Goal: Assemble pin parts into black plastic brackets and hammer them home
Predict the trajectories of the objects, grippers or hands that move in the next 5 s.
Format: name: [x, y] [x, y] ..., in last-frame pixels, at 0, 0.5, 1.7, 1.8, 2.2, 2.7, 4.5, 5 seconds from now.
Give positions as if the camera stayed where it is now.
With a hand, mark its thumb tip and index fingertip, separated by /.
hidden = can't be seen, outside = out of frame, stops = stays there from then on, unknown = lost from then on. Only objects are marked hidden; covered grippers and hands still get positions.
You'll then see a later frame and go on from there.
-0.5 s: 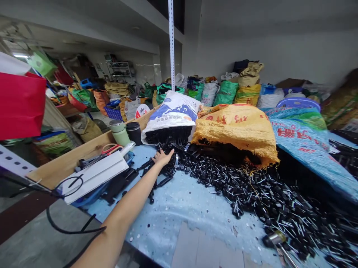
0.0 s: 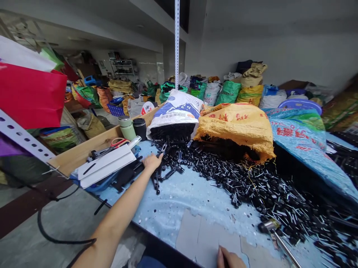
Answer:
yellow woven sack: [235, 128] [235, 128] [225, 105] [227, 108] [224, 118] stops
black plastic channel bracket: hidden hidden hidden hidden [205, 155] [203, 193] [218, 238] [212, 226]
black plastic link arm: hidden hidden hidden [186, 202] [190, 201] [196, 201] hidden [205, 223]
left hand: [162, 154]/[153, 154] [154, 152]/[150, 150] unknown

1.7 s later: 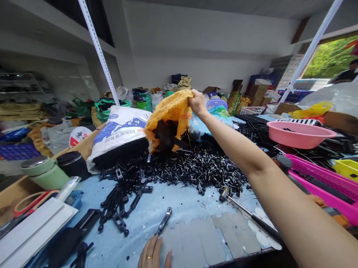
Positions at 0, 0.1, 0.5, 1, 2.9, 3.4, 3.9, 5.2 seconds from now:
yellow woven sack: [169, 118] [172, 120] [172, 129] stops
black plastic channel bracket: hidden hidden [167, 167] [177, 205] [200, 239] [191, 232] [199, 245] [183, 241]
black plastic link arm: hidden [165, 225] [168, 221] [173, 217] hidden [185, 234] hidden [173, 254]
black plastic T-head arm: hidden hidden hidden hidden hidden hidden [227, 163] [210, 248]
right hand: [190, 99]/[188, 102] [193, 107]/[192, 106] [174, 180]/[168, 177] [157, 198]/[158, 191] [193, 230]/[185, 210] [190, 241]/[182, 215] [226, 169]/[226, 161] [214, 256]/[209, 242]

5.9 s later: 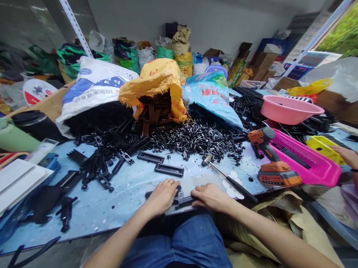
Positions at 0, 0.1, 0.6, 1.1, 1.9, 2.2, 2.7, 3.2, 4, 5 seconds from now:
black plastic channel bracket: [161, 194] [161, 194] [159, 195] [167, 192] [170, 192] [170, 193] [171, 199] [191, 258] [159, 163] [159, 163]
black plastic channel bracket: [169, 170] [169, 170] [169, 170] [169, 170] [169, 170] [169, 170] [169, 170] [169, 170] [178, 180] [172, 179]
black plastic link arm: hidden hidden hidden [161, 207] [163, 207] [166, 211] hidden hidden [102, 180] [161, 180]
black plastic T-head arm: [186, 202] [185, 201] [181, 196] [191, 192] [187, 192] [189, 192] [190, 196] hidden hidden hidden
left hand: [177, 190]/[181, 184] [181, 194]/[180, 186] [181, 203]/[177, 190] [167, 156]/[169, 155] [151, 198]/[157, 191] [160, 202]/[162, 190] [174, 190]/[168, 197] unknown
right hand: [191, 205]/[195, 197] [191, 203]/[195, 197] [189, 198]/[191, 191] [187, 159]/[185, 158] [185, 186]/[184, 189] [186, 195]/[180, 184] [191, 202]/[199, 194] [166, 250]/[163, 234] [181, 183]/[184, 171] [170, 188]/[163, 172]

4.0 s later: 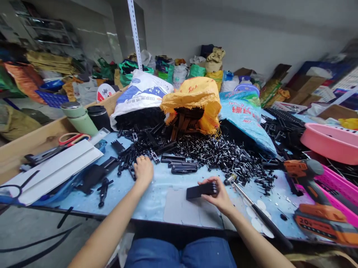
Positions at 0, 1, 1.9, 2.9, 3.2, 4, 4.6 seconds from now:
black plastic channel bracket: [201, 191] [198, 188] [192, 198] [183, 198] [182, 197] [178, 201] [189, 197]
black plastic link arm: [133, 170] [185, 185] [183, 183] [181, 214] [181, 213] [182, 210] [183, 207]
black plastic T-head arm: hidden hidden hidden [247, 151] [219, 165] [197, 210] [207, 208]
left hand: [153, 162]/[152, 159] [186, 188]/[191, 178] [182, 199]/[197, 193] [183, 201]/[191, 194] [188, 199]/[192, 192] [194, 212]/[195, 199] [202, 169]/[203, 165]
right hand: [205, 195]/[208, 183] [195, 196]/[190, 179] [241, 149]/[242, 145] [246, 154]/[249, 152] [222, 170]/[226, 166] [205, 212]/[207, 208] [210, 212]/[214, 207]

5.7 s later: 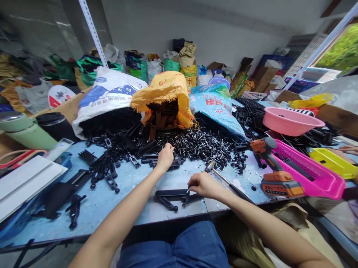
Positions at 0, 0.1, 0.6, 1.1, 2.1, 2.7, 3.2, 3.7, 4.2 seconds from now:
black plastic channel bracket: [172, 194] [172, 194] [172, 194] [172, 194] [177, 194] [170, 208] [188, 242] [169, 173] [166, 176]
black plastic channel bracket: hidden hidden hidden hidden [147, 148] [147, 148] [147, 148] [145, 152] [158, 158]
black plastic T-head arm: [193, 198] [193, 198] [193, 198] [193, 198] [195, 198] [186, 211] hidden hidden hidden
small black-headed metal pin: [172, 148] [167, 150] [162, 168] [156, 192] hidden hidden hidden hidden hidden
left hand: [172, 148]/[173, 149] [166, 149]/[167, 151] [151, 195]/[151, 192] [156, 188]/[157, 195] [176, 204]/[174, 186] [173, 199]/[163, 205] outside/[190, 216] [169, 175]/[168, 165] [113, 169]/[110, 170]
right hand: [191, 188]/[188, 187] [192, 189]/[189, 189] [189, 193]/[186, 193] [189, 193]/[186, 193] [193, 203]/[196, 188] [189, 218]/[199, 207] [186, 215]/[174, 200] [147, 150]/[141, 150] [159, 169]/[157, 161]

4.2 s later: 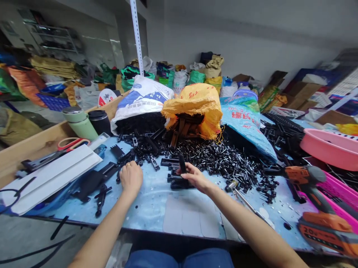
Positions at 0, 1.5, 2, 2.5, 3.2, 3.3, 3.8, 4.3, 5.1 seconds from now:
black plastic channel bracket: [182, 164] [203, 200] [203, 197] [194, 211] [194, 215] [194, 215] [184, 206] [182, 208] [195, 206]
black plastic link arm: [122, 176] [191, 199] [197, 199] [182, 206] hidden hidden hidden hidden [188, 218]
black plastic T-head arm: hidden hidden hidden [252, 158] [232, 184] [227, 204] [219, 218] [215, 219] [228, 221]
left hand: [137, 165]/[134, 166] [193, 201]/[196, 190] [194, 201]/[201, 190] [184, 205]/[175, 191] [195, 219]/[201, 211] [193, 220]/[200, 212] [196, 208]/[199, 203] [202, 226]/[199, 208] [179, 152]/[174, 154]
right hand: [181, 175]/[179, 167] [196, 204]/[192, 186] [198, 206]/[201, 185] [248, 162]/[252, 157] [246, 200]/[240, 196] [234, 211]/[229, 204] [215, 220]/[218, 214] [211, 223]/[214, 217] [219, 207]/[219, 204]

